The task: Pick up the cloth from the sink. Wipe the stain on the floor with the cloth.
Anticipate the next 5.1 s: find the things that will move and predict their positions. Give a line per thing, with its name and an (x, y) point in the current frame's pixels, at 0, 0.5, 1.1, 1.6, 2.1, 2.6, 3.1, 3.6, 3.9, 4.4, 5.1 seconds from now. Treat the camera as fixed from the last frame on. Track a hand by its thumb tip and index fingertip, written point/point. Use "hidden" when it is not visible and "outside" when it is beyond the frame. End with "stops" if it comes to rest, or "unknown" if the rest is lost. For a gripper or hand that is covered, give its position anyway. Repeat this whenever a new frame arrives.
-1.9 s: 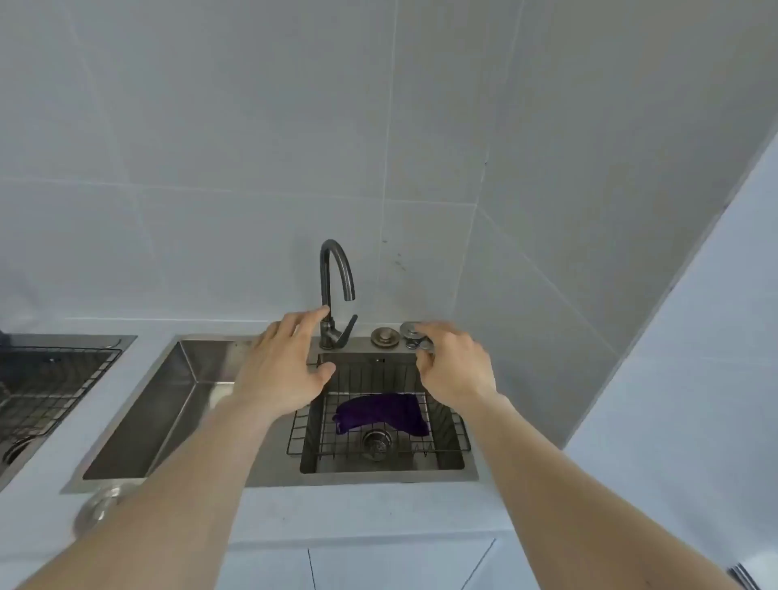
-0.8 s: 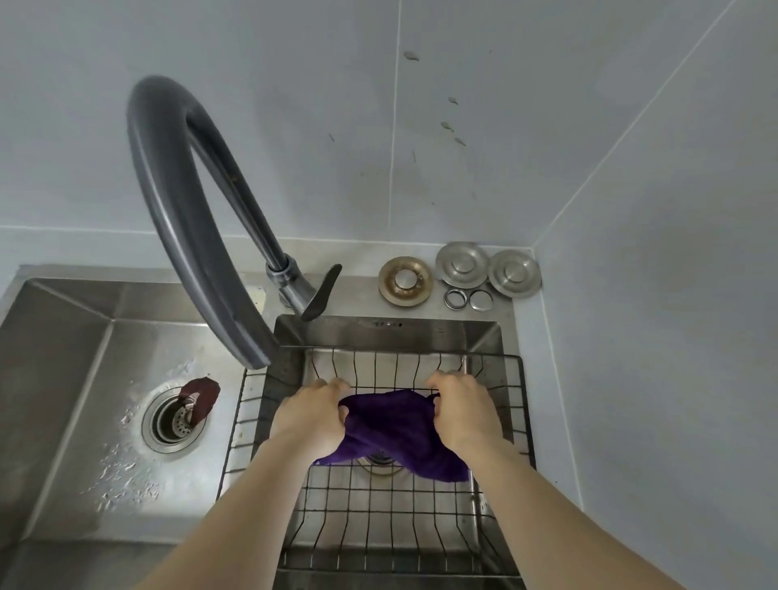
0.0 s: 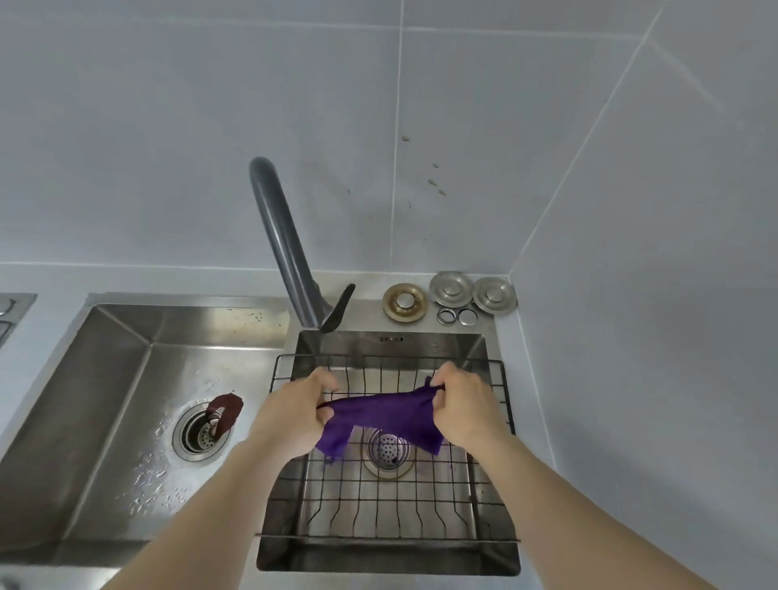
purple cloth: (383, 416) (321, 552) hidden hidden hidden outside outside outside outside outside outside
left hand: (325, 405)/(332, 389) outside/(219, 567) unknown
right hand: (439, 390)/(432, 380) (456, 518)/(431, 499) unknown

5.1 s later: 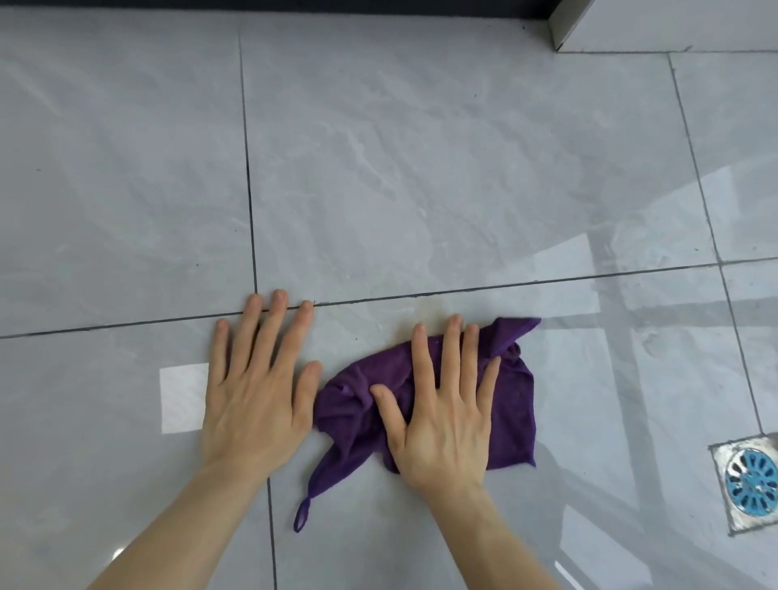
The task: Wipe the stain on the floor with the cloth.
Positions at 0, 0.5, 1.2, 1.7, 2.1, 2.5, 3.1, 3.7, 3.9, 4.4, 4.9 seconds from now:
purple cloth: (419, 401) (421, 328) (434, 375) (463, 339) (443, 220) (375, 316) (426, 471) (427, 409) (433, 425) (418, 429) (427, 448)
left hand: (306, 363)/(297, 307) (304, 361)/(291, 303) (306, 360)/(287, 304) (307, 361)/(288, 304) (311, 363)/(289, 304) (322, 376)/(298, 316) (329, 386)/(301, 324) (312, 362)/(284, 303) stops
right hand: (381, 382)/(425, 329) (382, 313)/(409, 260) (440, 351)/(445, 346) (438, 325)/(489, 283) (454, 200)/(463, 171) (351, 315)/(355, 265) (402, 476)/(396, 426) (425, 407)/(428, 372) (446, 373)/(463, 393) (432, 395)/(476, 375) (371, 471)/(393, 403)

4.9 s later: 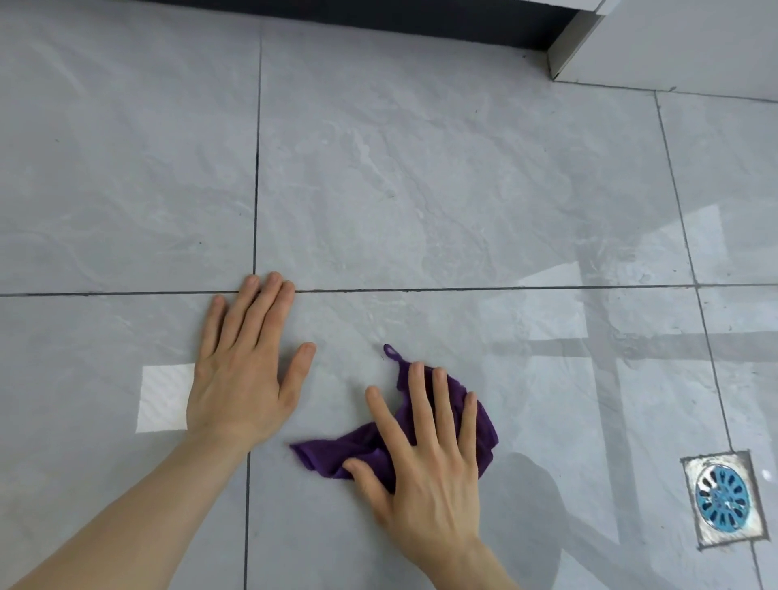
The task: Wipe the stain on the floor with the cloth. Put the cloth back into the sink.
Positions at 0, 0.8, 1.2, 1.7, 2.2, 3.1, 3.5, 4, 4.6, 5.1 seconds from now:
purple cloth: (407, 435) (397, 270) (346, 468) (497, 354) (396, 376) (397, 400) (397, 487) hidden hidden hidden
left hand: (303, 343)/(279, 284) (307, 345)/(281, 282) (288, 339)/(281, 283) (295, 341)/(281, 283) (291, 339)/(280, 281) (363, 454)/(392, 386) (361, 498)/(385, 464) unknown
right hand: (351, 455)/(378, 390) (354, 274)/(378, 232) (288, 497)/(307, 429) (457, 335)/(492, 302) (339, 390)/(362, 335) (403, 439)/(415, 376) (426, 497)/(418, 468) unknown

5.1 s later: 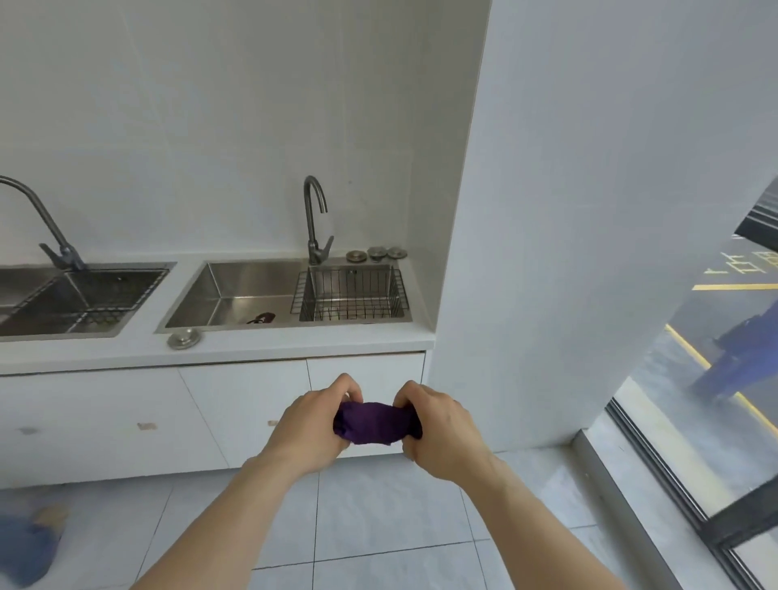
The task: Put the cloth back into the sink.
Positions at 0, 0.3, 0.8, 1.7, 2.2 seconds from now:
purple cloth: (377, 422) (360, 375) (309, 303) (339, 264) (346, 277)
left hand: (342, 434)/(356, 408) (331, 386)/(340, 362) (287, 315)/(293, 292) (330, 266)/(330, 255) (330, 280)/(336, 276)
right hand: (414, 437)/(402, 412) (393, 384)/(380, 362) (336, 310)/(325, 290) (357, 265)/(349, 257) (362, 281)/(356, 273)

